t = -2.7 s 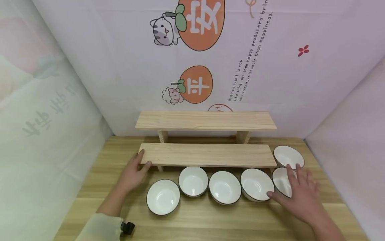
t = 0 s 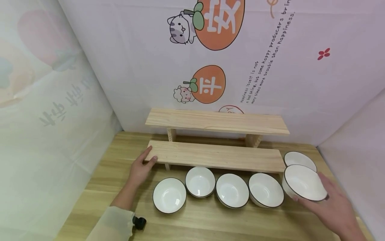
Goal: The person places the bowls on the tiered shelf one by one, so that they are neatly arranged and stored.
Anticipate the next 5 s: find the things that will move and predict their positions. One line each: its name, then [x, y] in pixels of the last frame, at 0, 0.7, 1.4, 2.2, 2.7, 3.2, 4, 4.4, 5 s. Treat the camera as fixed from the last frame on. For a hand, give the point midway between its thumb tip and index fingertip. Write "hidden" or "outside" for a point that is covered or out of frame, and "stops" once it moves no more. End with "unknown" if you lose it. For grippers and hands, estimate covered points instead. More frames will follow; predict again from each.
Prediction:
white bowl with black rim: [304, 184] [297, 173] [282, 161] [266, 151] [255, 145] [243, 140] [228, 132] [221, 129] [211, 124]
right hand: [311, 184] [304, 172] [289, 160] [272, 149] [262, 144] [250, 138] [235, 130] [228, 127] [217, 122]

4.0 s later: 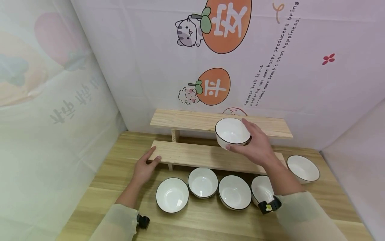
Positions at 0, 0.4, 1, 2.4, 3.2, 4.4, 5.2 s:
white bowl with black rim: [232, 134] [225, 130] [215, 126] [193, 119] [185, 114] stops
right hand: [239, 132] [231, 128] [221, 124] [199, 117] [191, 113] [201, 113] [220, 114]

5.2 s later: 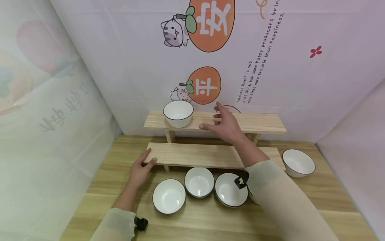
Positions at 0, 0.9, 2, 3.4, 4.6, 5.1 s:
right hand: [212, 113] [229, 125] [250, 140] [274, 150] [295, 154] [302, 157]

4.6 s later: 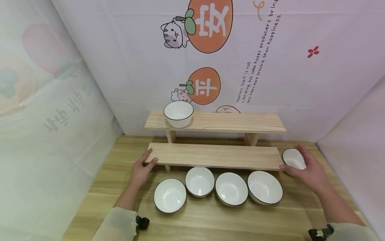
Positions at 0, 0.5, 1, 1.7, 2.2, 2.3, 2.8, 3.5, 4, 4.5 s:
white bowl with black rim: [295, 161] [295, 161] [298, 162] [298, 162] [297, 162] [297, 162] [301, 163] [306, 164] [304, 159] [299, 156]
right hand: [294, 153] [302, 157] [304, 159] [304, 160] [304, 160] [304, 161] [309, 162] [314, 162] [312, 157] [308, 154]

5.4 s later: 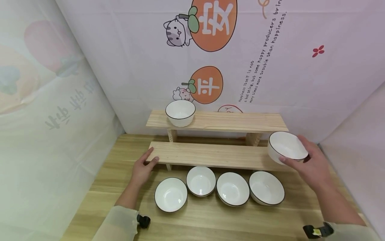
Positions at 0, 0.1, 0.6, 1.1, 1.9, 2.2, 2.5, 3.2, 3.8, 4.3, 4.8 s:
white bowl with black rim: [288, 148] [285, 146] [270, 140] [261, 136] [248, 130] [242, 127] [236, 124] [224, 120] [215, 115] [212, 113] [212, 113]
right hand: [295, 146] [292, 144] [278, 138] [268, 132] [255, 125] [249, 123] [243, 121] [226, 116] [219, 111] [216, 110] [219, 109]

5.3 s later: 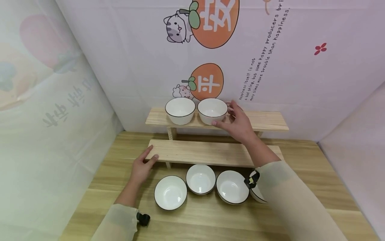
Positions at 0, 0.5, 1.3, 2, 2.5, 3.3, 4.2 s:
right hand: [225, 111] [234, 113] [245, 124] [254, 137] [256, 149] [264, 165] [270, 178]

